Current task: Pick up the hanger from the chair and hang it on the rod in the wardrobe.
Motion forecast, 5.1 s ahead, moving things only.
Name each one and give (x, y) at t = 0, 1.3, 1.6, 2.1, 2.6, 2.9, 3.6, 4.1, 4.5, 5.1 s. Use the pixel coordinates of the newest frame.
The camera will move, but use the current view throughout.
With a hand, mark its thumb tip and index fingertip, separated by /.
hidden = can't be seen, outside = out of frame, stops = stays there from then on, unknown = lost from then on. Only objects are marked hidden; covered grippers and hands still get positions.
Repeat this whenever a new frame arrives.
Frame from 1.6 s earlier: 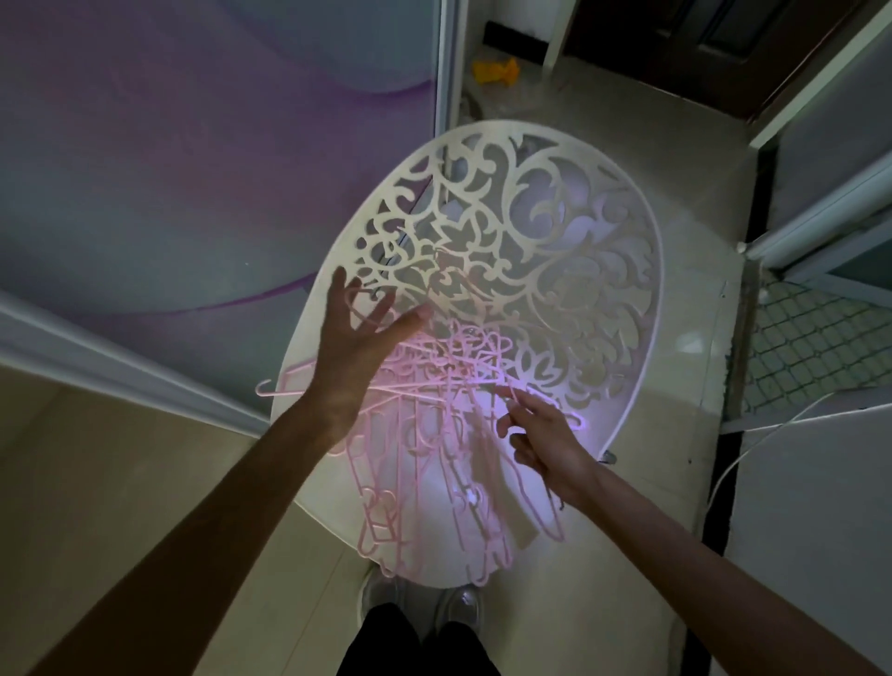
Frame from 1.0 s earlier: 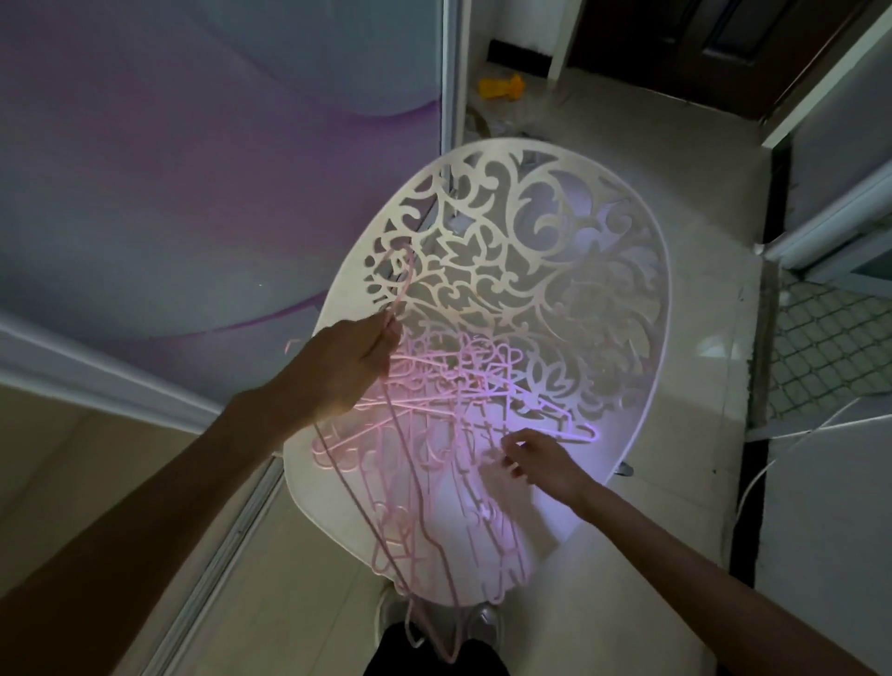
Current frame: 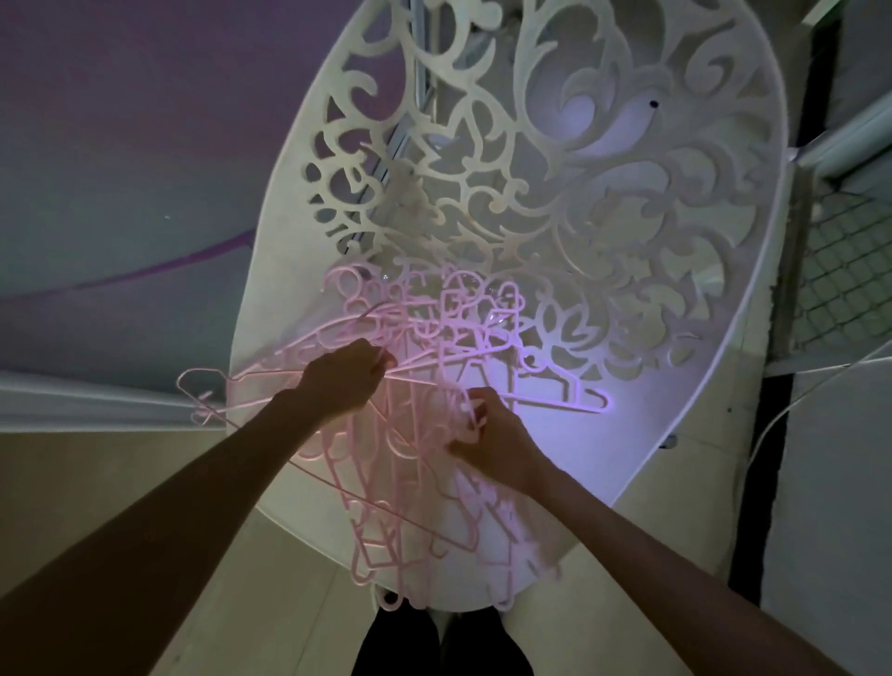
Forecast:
thin pink wire hanger: (341, 432) (411, 380) (425, 401) (391, 394) (397, 373) (389, 372) (378, 362) (360, 367) (340, 357) (390, 361)
pink plastic hanger: (481, 446) (648, 366) (666, 358) (665, 359) (664, 360) (677, 346) (638, 223) (615, 218) (619, 309) (690, 382)
left hand: (386, 350)/(394, 354) (477, 324)/(469, 313) (496, 359)/(473, 309) (444, 331)/(452, 327) (462, 308)/(460, 320) (457, 305)/(447, 320) (458, 306)/(462, 305) (430, 291)/(442, 287) (404, 279)/(404, 278) (469, 336)/(474, 273)
right hand: (445, 440)/(462, 396) (601, 348)/(595, 352) (599, 335)/(586, 341) (620, 337)/(614, 336) (611, 329)/(595, 332) (616, 318)/(601, 322) (577, 254)/(543, 262) (573, 257)/(549, 264) (588, 294)/(559, 288) (604, 340)/(578, 327)

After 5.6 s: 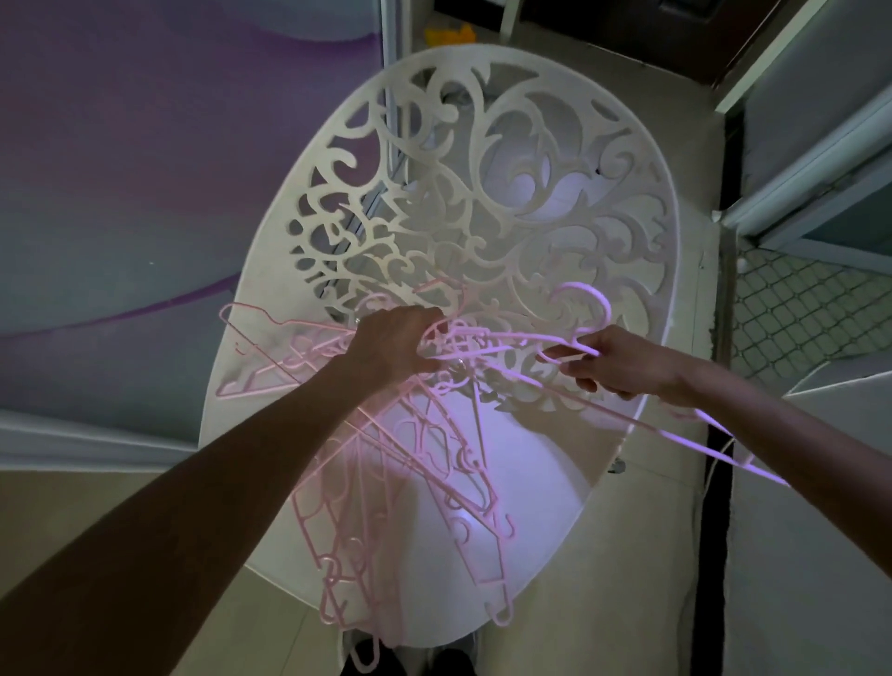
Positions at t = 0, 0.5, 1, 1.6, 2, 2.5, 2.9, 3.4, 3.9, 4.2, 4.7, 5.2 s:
thin pink wire hanger: (365, 383) (356, 383) (351, 406) (206, 442) (198, 501) (227, 554) (208, 571) (128, 610) hidden hidden hidden hidden
pink plastic hanger: (606, 383) (599, 374) (598, 353) (643, 401) (612, 487) (465, 478) (464, 468) (500, 465) outside hidden hidden hidden
left hand: (446, 362)/(442, 324) (439, 372)/(442, 309) (433, 386)/(421, 337) (385, 359)/(349, 399) (302, 364)/(287, 418) (244, 421)/(263, 465) (267, 489)/(252, 481) (210, 499)/(202, 499) outside unknown
right hand: (560, 361)/(536, 354) (565, 362)/(543, 362) (569, 331)/(548, 320) (613, 361)/(585, 336) (565, 455)/(552, 481) (439, 512)/(457, 489) (441, 493)/(460, 480) (456, 480)/(481, 488) outside unknown

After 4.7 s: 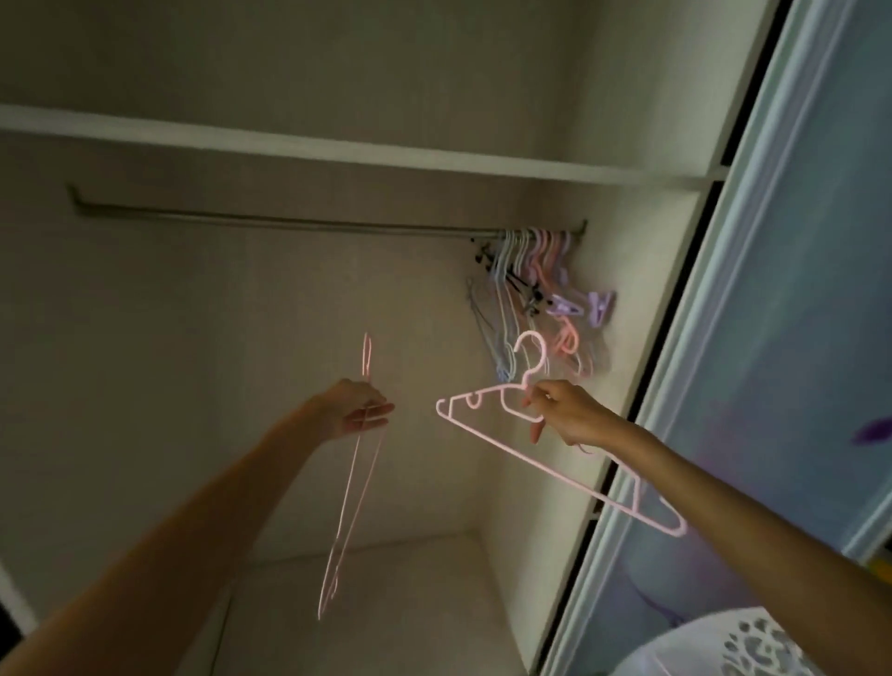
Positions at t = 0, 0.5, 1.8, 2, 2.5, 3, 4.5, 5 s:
thin pink wire hanger: (355, 467) (343, 345) (369, 332) (365, 334) (396, 368) (464, 316) (480, 305) (485, 302)
pink plastic hanger: (551, 439) (488, 297) (475, 281) (496, 289) (489, 284) (489, 284) (504, 289) (497, 296)
left hand: (380, 405)/(381, 398) (362, 307)/(369, 308) (372, 303)/(382, 309) (369, 303)/(375, 307) (383, 320)/(395, 318) (449, 260)/(458, 251) (401, 238)/(405, 217) (485, 398)/(486, 399)
right hand: (528, 387)/(521, 403) (477, 260)/(479, 273) (478, 235)/(467, 218) (495, 240)/(487, 219) (409, 336)/(415, 338) (467, 291)/(463, 297) (484, 251)/(483, 220) (561, 437)/(557, 441)

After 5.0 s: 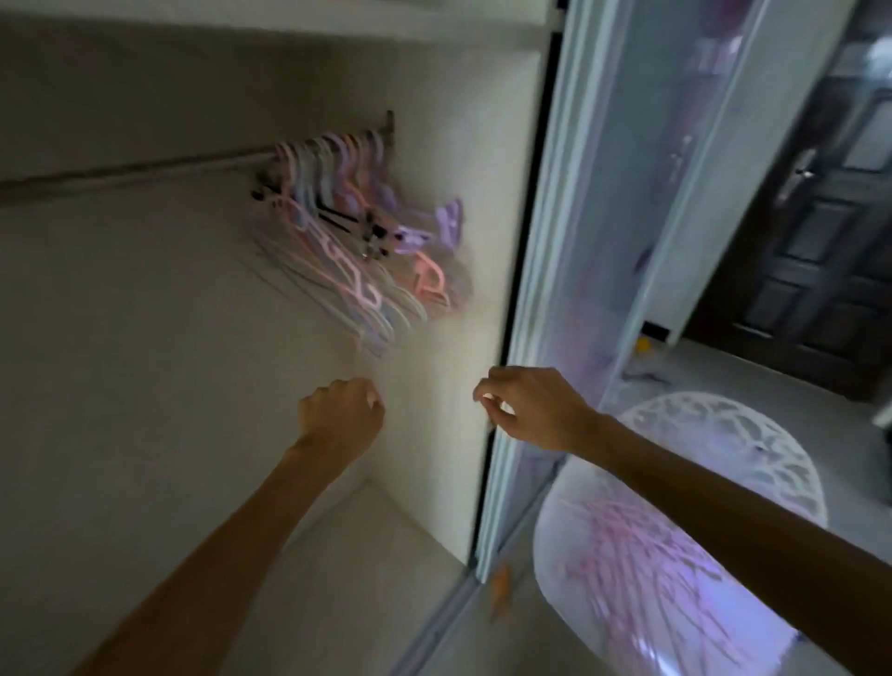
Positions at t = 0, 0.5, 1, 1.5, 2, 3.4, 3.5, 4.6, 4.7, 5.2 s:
pink plastic hanger with hooked ends: hidden hidden (626, 523) (626, 523) (621, 521) (576, 521) (584, 524) (608, 550) (610, 554) (623, 523)
pink plastic hanger with hooked ends: hidden hidden hidden (655, 566) (667, 532) (727, 541) (711, 535) (735, 546) (736, 556) (740, 550)
left hand: (374, 395)/(371, 393) (615, 520)/(600, 511) (604, 543)/(601, 541) (610, 514)/(604, 500) (639, 504)/(633, 498) (589, 489)/(592, 488) (595, 491)/(599, 491) (622, 516)/(623, 515) (622, 519)/(623, 519) (647, 480)/(632, 483)
right hand: (486, 403)/(480, 407) (762, 558)/(746, 556) (734, 576)/(723, 571) (663, 550)/(674, 530) (677, 543)/(675, 508) (724, 555)/(722, 535) (709, 542)/(715, 540) (717, 546)/(745, 571) (723, 566)/(728, 540) (762, 557)/(718, 523)

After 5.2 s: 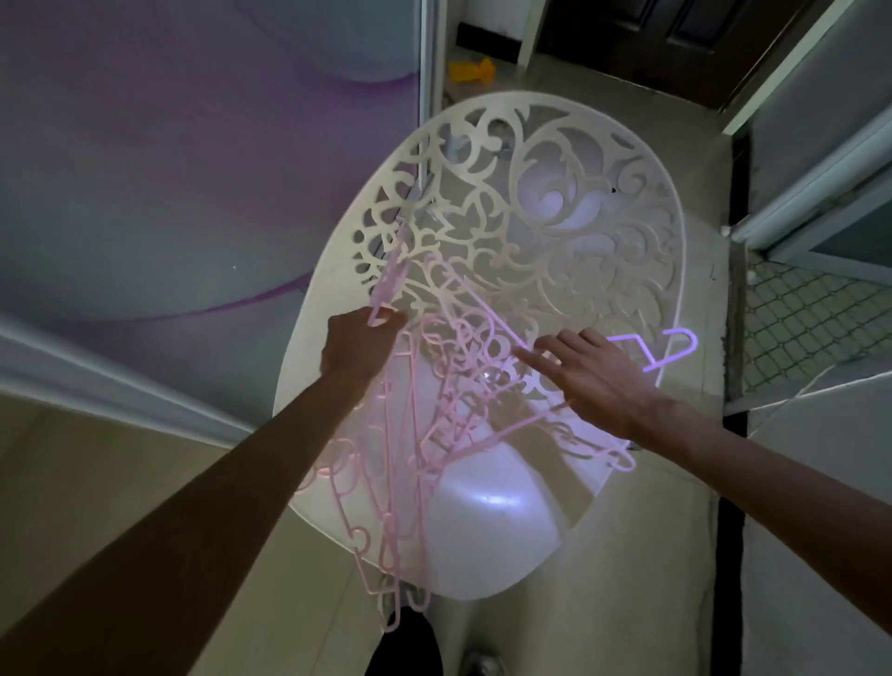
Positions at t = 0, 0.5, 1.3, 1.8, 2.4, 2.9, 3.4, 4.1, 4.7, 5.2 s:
pink plastic hanger with hooked ends: (386, 383) (398, 368) (403, 365) (408, 365) (411, 389) (396, 384) (370, 375) (364, 362) (371, 359) (388, 365)
pink plastic hanger with hooked ends: (557, 383) (551, 384) (555, 369) (579, 370) (609, 387) (621, 408) (571, 406) (500, 402) (542, 426) (541, 397)
left hand: (406, 308)/(391, 313) (432, 301)/(417, 322) (437, 292)/(443, 308) (449, 306)/(436, 330) (450, 322)/(446, 333) (424, 314)/(401, 305) (402, 328)/(408, 328) (414, 338)/(402, 325) (425, 301)/(426, 310) (407, 296)/(379, 287)
right hand: (589, 384)/(529, 346) (573, 379)/(514, 347) (493, 350)/(540, 350) (515, 342)/(562, 355) (581, 335)/(616, 362) (592, 351)/(626, 381) (532, 362)/(560, 371) (458, 349)/(472, 368) (495, 373)/(497, 396) (500, 336)/(497, 358)

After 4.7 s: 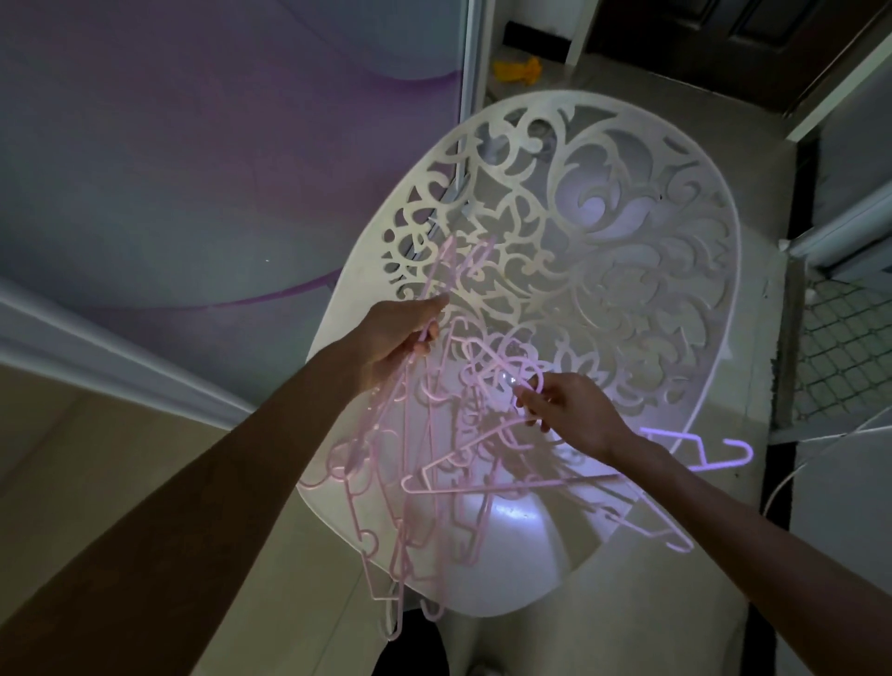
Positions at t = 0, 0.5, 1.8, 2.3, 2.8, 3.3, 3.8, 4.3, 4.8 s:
pink plastic hanger with hooked ends: (390, 362) (407, 371) (331, 421) (287, 481) (291, 500) (281, 490) hidden hidden hidden
pink plastic hanger with hooked ends: (564, 446) (566, 415) (570, 412) (626, 386) (616, 390) (641, 497) outside hidden hidden
left hand: (449, 307)/(449, 316) (430, 301)/(403, 289) (339, 328)/(356, 357) (269, 373)/(297, 400) (313, 399)/(323, 421) (286, 420)/(314, 414) unknown
right hand: (518, 386)/(519, 410) (526, 347)/(521, 370) (538, 333)/(537, 318) (602, 300)/(600, 317) (563, 303)/(575, 321) (616, 368)/(604, 409) outside unknown

